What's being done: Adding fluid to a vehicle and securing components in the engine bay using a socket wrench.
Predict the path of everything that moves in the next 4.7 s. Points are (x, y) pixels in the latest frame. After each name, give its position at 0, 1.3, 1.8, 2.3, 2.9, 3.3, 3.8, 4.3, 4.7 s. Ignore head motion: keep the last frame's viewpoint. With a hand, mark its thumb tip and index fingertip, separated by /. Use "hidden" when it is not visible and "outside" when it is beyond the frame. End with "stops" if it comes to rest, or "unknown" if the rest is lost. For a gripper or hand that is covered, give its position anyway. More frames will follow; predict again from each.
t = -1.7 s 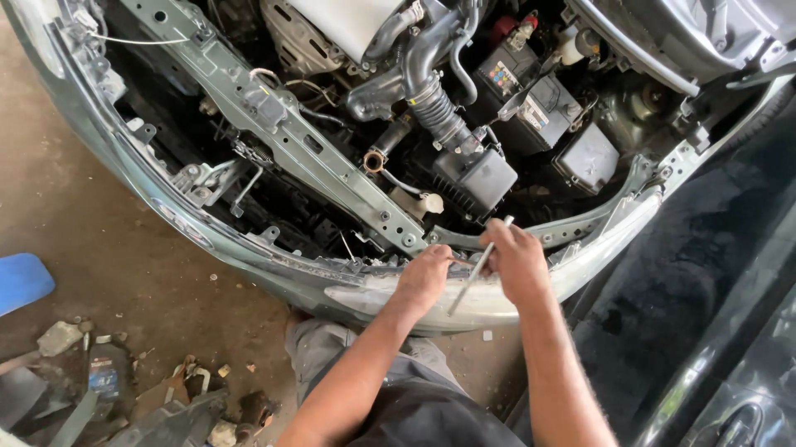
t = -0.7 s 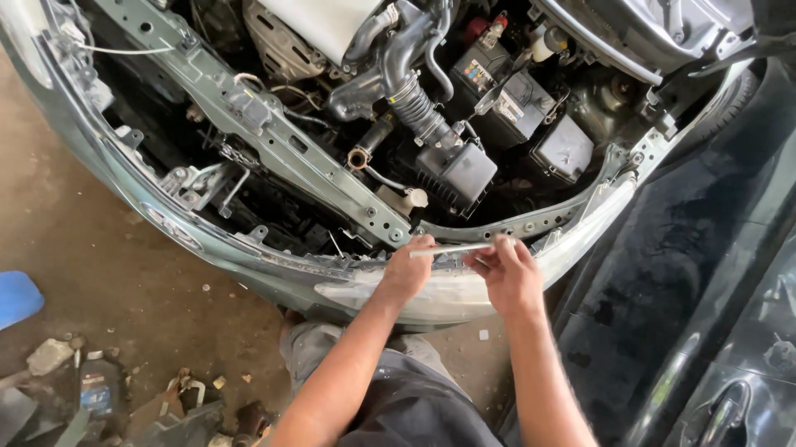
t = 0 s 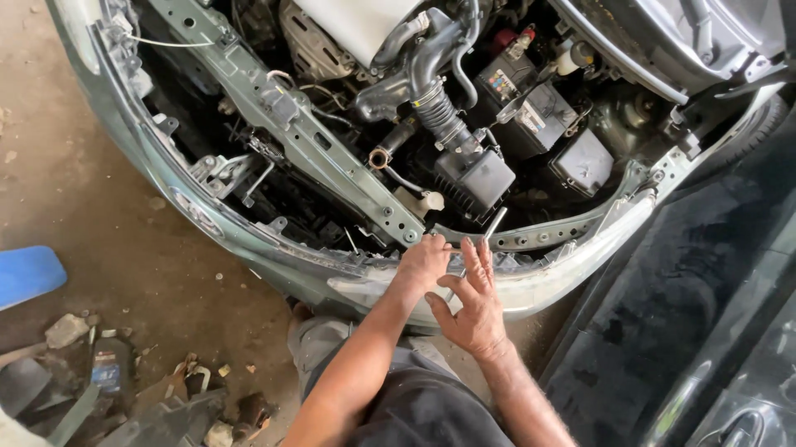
T-handle socket wrench: (480, 242) (451, 244) (486, 223) (448, 216) (464, 251) (490, 233) (480, 245) (477, 221) (481, 242)
left hand: (450, 248)/(442, 247) (461, 259)/(466, 248) (472, 254)/(479, 247) (446, 222)/(446, 229) (453, 259)/(463, 253) (463, 261)/(464, 249) (458, 246)/(453, 248) (456, 255)/(455, 241) (455, 245)/(450, 244)
right hand: (432, 292)/(440, 277) (446, 226)/(456, 222) (474, 234)/(486, 229) (459, 275)/(463, 268) (473, 246)/(456, 238) (429, 271)/(435, 259) (516, 249)/(514, 248) (432, 263)/(438, 249) (506, 226)/(515, 214)

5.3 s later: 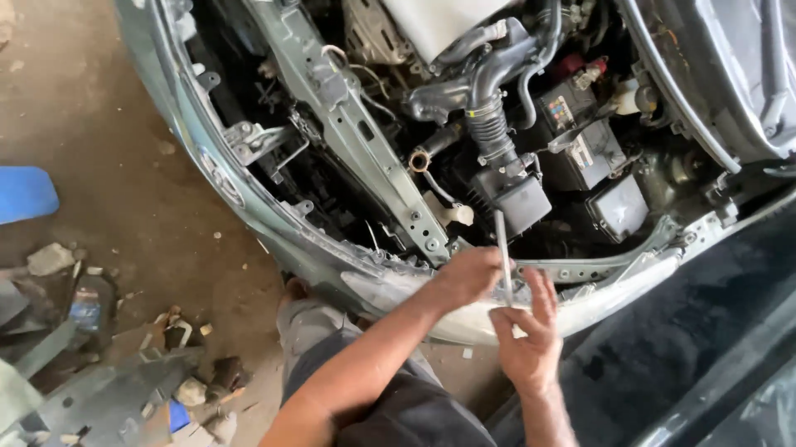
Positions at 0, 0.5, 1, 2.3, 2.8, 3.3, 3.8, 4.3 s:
T-handle socket wrench: (506, 263) (529, 244) (510, 259) (512, 300) (499, 280) (515, 290) (509, 312) (513, 302)
left hand: (501, 275)/(508, 271) (522, 283)/(519, 286) (500, 271)/(502, 271) (486, 293)/(497, 291) (482, 288)/(488, 281) (482, 291)/(480, 289) (484, 292)/(483, 286) (475, 287)/(478, 282)
right hand: (491, 315)/(494, 310) (499, 257)/(543, 233) (548, 294)/(548, 291) (522, 321)/(526, 323) (515, 315)/(526, 307) (511, 304)/(510, 300) (511, 314)/(516, 312) (518, 317)/(515, 324)

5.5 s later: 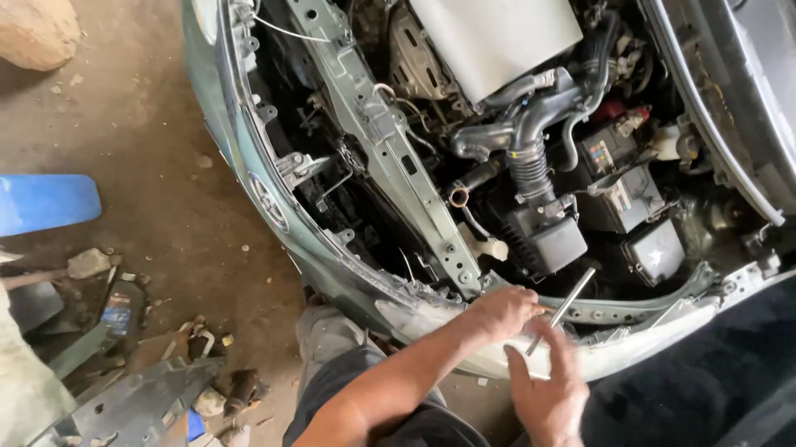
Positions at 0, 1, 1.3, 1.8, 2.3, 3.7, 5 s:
T-handle socket wrench: (557, 314) (571, 323) (542, 324) (562, 333) (582, 343) (539, 315) hidden
left hand: (531, 324)/(532, 318) (544, 336)/(547, 330) (541, 334)/(540, 334) (516, 335)/(522, 318) (521, 349)/(535, 344) (510, 327)/(516, 320) outside
right hand: (507, 349)/(528, 326) (499, 345)/(506, 336) (551, 370)/(566, 354) (525, 305)/(524, 306) (516, 359)/(530, 349) (526, 365)/(538, 366) unknown

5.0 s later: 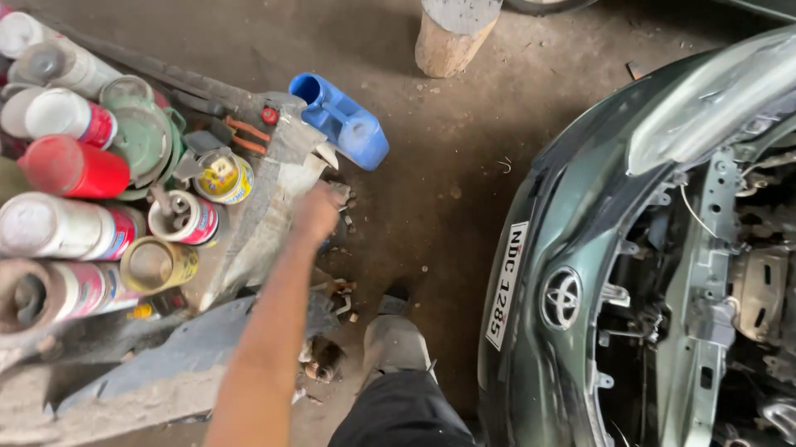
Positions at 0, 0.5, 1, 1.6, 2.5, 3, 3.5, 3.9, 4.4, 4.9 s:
round metal radiator cap: hidden hidden (436, 204) outside outside outside outside outside outside outside

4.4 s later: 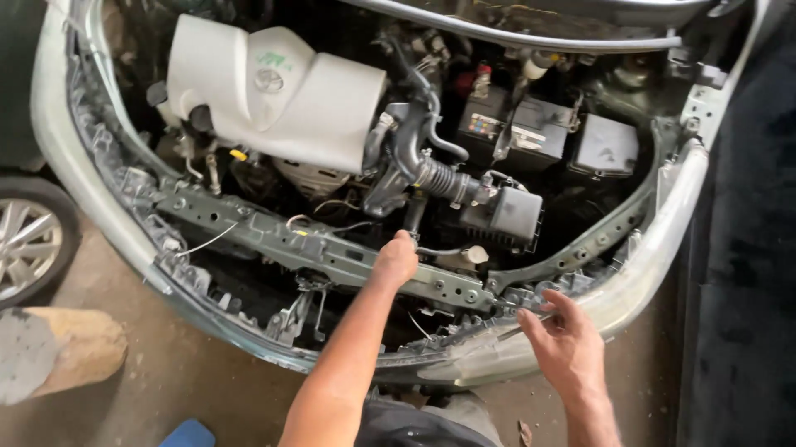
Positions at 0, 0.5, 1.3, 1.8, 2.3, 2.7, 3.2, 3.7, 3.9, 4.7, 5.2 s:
T-handle socket wrench: (529, 322) (568, 318) (531, 331) (544, 317) (534, 305) (523, 309) (542, 337) (464, 318) (558, 312) (566, 320) (525, 286)
left hand: (410, 250)/(401, 242) (407, 254)/(398, 245) (403, 245)/(405, 239) (404, 246)/(410, 240) (406, 247)/(406, 237) (435, 239)/(425, 224) (557, 374)/(543, 392) (520, 338)/(524, 320) (535, 324)/(534, 302) (548, 322)/(553, 316) (530, 305)/(537, 302)
right hand: (524, 314)/(550, 294) (541, 318)/(604, 302) (514, 326)/(538, 312) (522, 331)/(534, 305) (524, 327)/(542, 298) (518, 321)/(536, 320) (523, 248)/(520, 239) (462, 325)/(466, 307) (463, 323)/(469, 300) (503, 264)/(514, 235) (557, 279)/(565, 255)

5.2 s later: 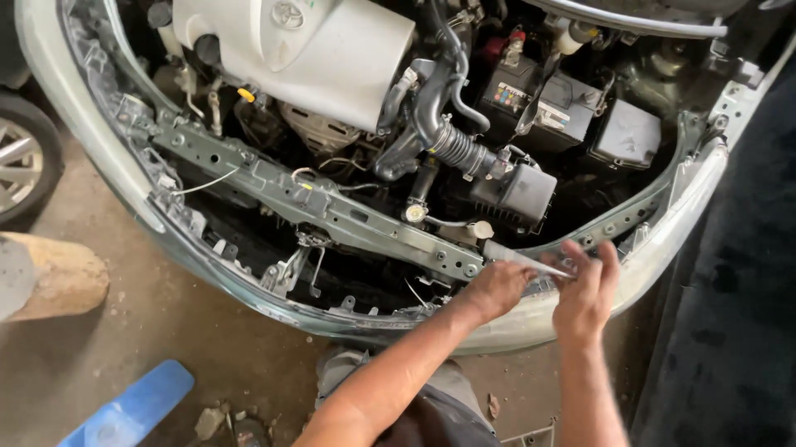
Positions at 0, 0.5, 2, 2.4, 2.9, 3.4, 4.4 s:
T-handle socket wrench: (532, 264) hidden (437, 240) (349, 252) (297, 281) (307, 287) (291, 293)
left hand: (533, 284)/(540, 282) (525, 299)/(530, 277) (466, 251)/(466, 247) (382, 250)/(380, 248) (334, 273)/(339, 274) (344, 282)/(348, 281) (313, 306)/(322, 309)
right hand: (567, 261)/(578, 238) (495, 305)/(503, 270) (514, 269)/(518, 263) (492, 275)/(499, 268) (497, 277)/(503, 270) (498, 272)/(500, 270) (317, 316)/(320, 309)

